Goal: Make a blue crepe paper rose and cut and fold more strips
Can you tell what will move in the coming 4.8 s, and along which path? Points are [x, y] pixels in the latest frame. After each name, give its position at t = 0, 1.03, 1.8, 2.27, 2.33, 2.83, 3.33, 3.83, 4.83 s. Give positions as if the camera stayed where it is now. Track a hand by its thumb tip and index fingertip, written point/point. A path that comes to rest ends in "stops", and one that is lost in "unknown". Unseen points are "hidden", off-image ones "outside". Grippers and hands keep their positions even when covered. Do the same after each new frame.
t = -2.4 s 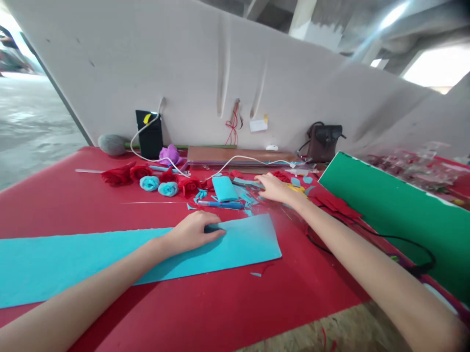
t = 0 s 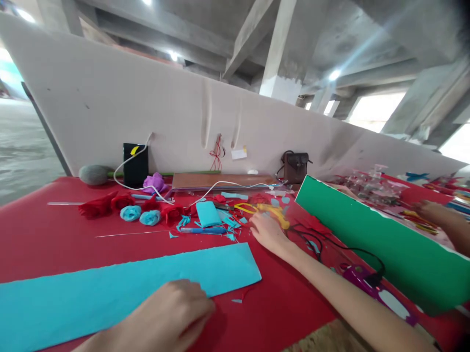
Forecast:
scissors with red and yellow handles: [241, 209] [246, 179] [254, 179] [237, 189] [234, 189] [249, 206] [269, 211] [282, 239] [281, 254]
right hand: [252, 228]/[249, 227] [264, 185]/[264, 195] [275, 205]/[272, 212] [262, 218]/[255, 212] [268, 213]/[261, 212] [252, 229]/[255, 208] [257, 222]/[256, 215] [273, 238]/[262, 228] [280, 261]/[274, 245]

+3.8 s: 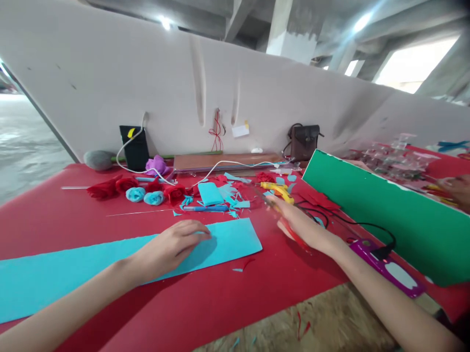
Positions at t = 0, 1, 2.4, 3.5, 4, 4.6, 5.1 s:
scissors with red and yellow handles: [283, 215] [282, 229] [290, 233] [287, 229] [289, 231] [297, 237] [296, 239]
long blue crepe paper strip: [128, 254] [128, 254] [134, 254] [144, 252] [148, 255] stops
left hand: [196, 243]/[212, 241] [217, 264]/[225, 251] [222, 228]/[219, 229] [245, 219]/[239, 225] [228, 211]/[228, 212] [223, 236]/[224, 229] [222, 232]/[223, 225]
right hand: [274, 214]/[263, 205] [282, 236]/[275, 221] [305, 242]/[287, 222] [295, 234]/[286, 213] [300, 241]/[288, 218] [307, 247]/[292, 225] [308, 250]/[291, 227]

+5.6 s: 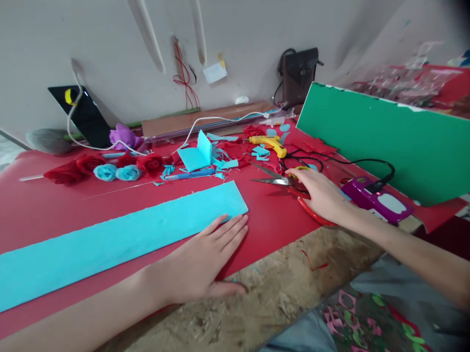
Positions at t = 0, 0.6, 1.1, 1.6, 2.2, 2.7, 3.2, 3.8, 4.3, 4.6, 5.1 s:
scissors with red and yellow handles: [289, 183] [295, 173] [301, 167] [297, 171] [281, 183] [283, 183] [279, 185] [279, 203] [282, 207] [278, 205] [279, 205]
long blue crepe paper strip: [132, 239] [132, 239] [132, 239] [132, 239] [125, 226] [121, 228] [122, 226] [126, 227] stops
left hand: [243, 300]/[251, 230] [303, 271]/[322, 260] [292, 226]/[296, 201] [240, 198]/[243, 177] [205, 194]/[206, 194] [204, 195]/[206, 198] [202, 194]/[204, 196] [200, 191]/[203, 193] [203, 202]/[223, 202] stops
right hand: [300, 193]/[287, 173] [303, 185]/[291, 165] [310, 180]/[297, 161] [306, 186]/[291, 166] [293, 191]/[275, 174] [295, 187]/[276, 173] [295, 188]/[271, 171] [293, 202]/[267, 190] [298, 204]/[266, 193] [293, 201]/[262, 192] [293, 200]/[262, 193]

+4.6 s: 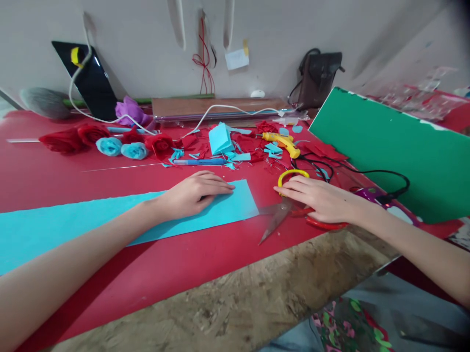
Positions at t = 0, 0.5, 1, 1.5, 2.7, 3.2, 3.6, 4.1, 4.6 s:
scissors with red and yellow handles: [289, 204] [290, 204] [289, 205] [291, 204] [287, 208] [285, 210] [277, 209] [268, 211] [263, 212]
long blue crepe paper strip: [132, 206] [132, 206] [132, 206] [132, 206] [146, 230] [144, 232] stops
left hand: [216, 194]/[235, 195] [216, 194]/[233, 194] [216, 194]/[232, 194] [216, 194]/[233, 194] [223, 206]/[244, 195] stops
right hand: [305, 202]/[275, 189] [305, 201]/[274, 190] [305, 201]/[275, 192] [303, 198]/[284, 194] [309, 204]/[279, 189] [306, 206]/[276, 191] [299, 205]/[268, 192] [292, 204]/[260, 191] [281, 204]/[252, 191]

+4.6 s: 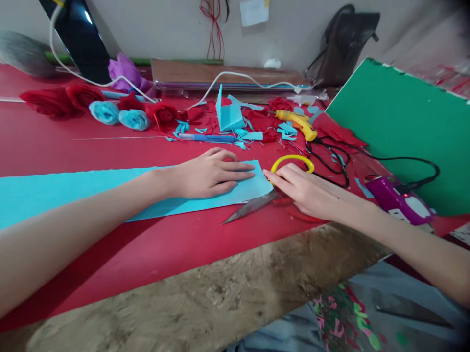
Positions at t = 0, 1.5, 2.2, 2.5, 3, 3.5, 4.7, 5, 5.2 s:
scissors with red and yellow handles: [275, 195] [322, 170] [327, 166] [327, 168] [293, 180] [284, 187] stops
long blue crepe paper strip: [151, 209] [169, 218] [176, 208] [179, 207] [178, 206] [166, 207] stops
left hand: [234, 186]/[255, 177] [249, 159]/[248, 155] [246, 150]/[246, 152] [243, 145]/[244, 143] [238, 142]/[239, 141] [235, 160]/[249, 168] [237, 176]/[257, 174] [242, 176]/[261, 173] [241, 174]/[262, 173]
right hand: [296, 187]/[265, 172] [340, 173]/[319, 151] [345, 175]/[329, 145] [345, 175]/[327, 148] [313, 182]/[289, 165] [309, 187]/[282, 169] [311, 188]/[289, 181] stops

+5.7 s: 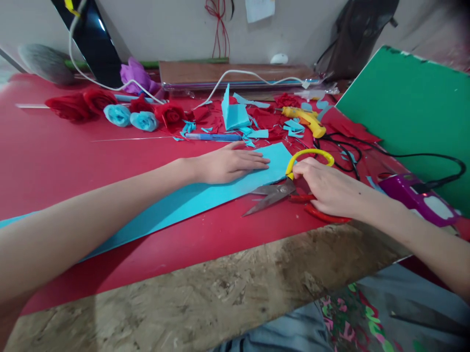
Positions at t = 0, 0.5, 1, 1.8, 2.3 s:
scissors with red and yellow handles: [288, 188] [286, 188] [281, 189] [276, 193] [276, 191]
right hand: [316, 190]/[292, 182] [315, 191]/[291, 183] [309, 190]/[285, 182] [303, 192]/[279, 185] [301, 192]/[278, 183]

